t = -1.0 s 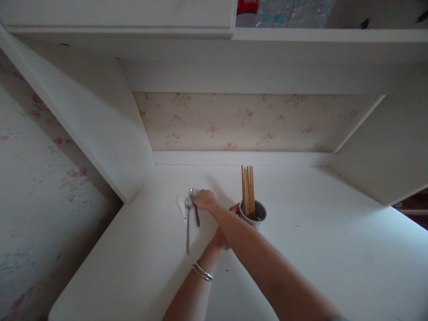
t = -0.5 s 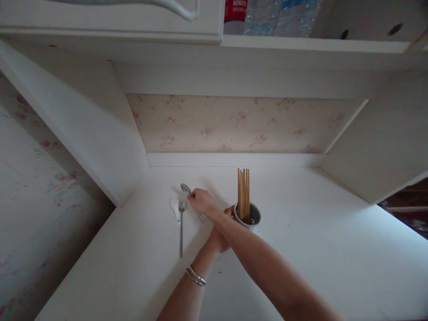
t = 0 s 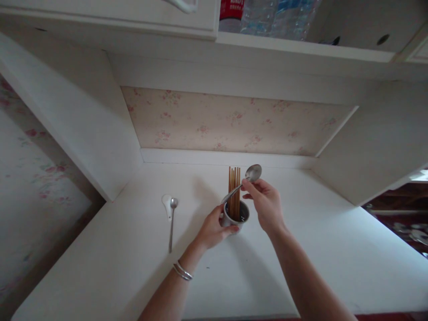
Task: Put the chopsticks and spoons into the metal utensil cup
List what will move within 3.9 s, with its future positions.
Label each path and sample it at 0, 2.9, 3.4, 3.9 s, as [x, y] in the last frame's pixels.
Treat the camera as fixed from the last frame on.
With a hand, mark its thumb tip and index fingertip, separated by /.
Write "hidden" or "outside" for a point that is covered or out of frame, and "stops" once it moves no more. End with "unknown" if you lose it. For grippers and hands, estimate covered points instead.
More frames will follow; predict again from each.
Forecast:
large metal spoon: [242, 185] [241, 201] stops
long thin metal spoon: [172, 223] [226, 188] [228, 195] [224, 191]
left hand: [241, 230]/[235, 206] [231, 183]/[227, 187] [230, 199]/[231, 199] [245, 224]/[233, 198]
right hand: [243, 181]/[243, 185] [232, 226]/[234, 208] stops

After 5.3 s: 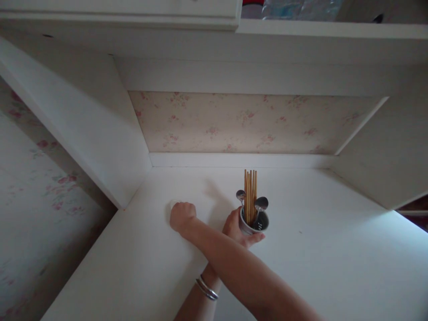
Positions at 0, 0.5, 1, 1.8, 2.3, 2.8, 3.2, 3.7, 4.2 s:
metal utensil cup: [253, 225] [249, 225] [245, 225] [249, 225] [253, 226] [279, 210] [312, 202] stops
large metal spoon: [259, 208] [259, 208] [259, 208] [259, 208] [259, 208] [289, 193] [327, 188] stops
long thin metal spoon: [241, 200] [241, 200] [241, 200] [241, 200] [241, 200] [270, 183] [309, 177] stops
white ceramic spoon: [172, 206] [168, 212] [250, 209] [246, 213] [248, 220] [276, 200] [314, 192] stops
bunch of wooden chopsticks: [250, 196] [250, 196] [250, 196] [250, 196] [250, 196] [279, 177] [321, 174] stops
right hand: [174, 217]/[175, 214] [175, 218]/[176, 222] [246, 210]/[239, 213] [252, 214]/[249, 217] [249, 231]/[264, 205] [273, 208]/[283, 196] [306, 197]/[311, 192] [306, 201]/[315, 191] [309, 205]/[325, 193]

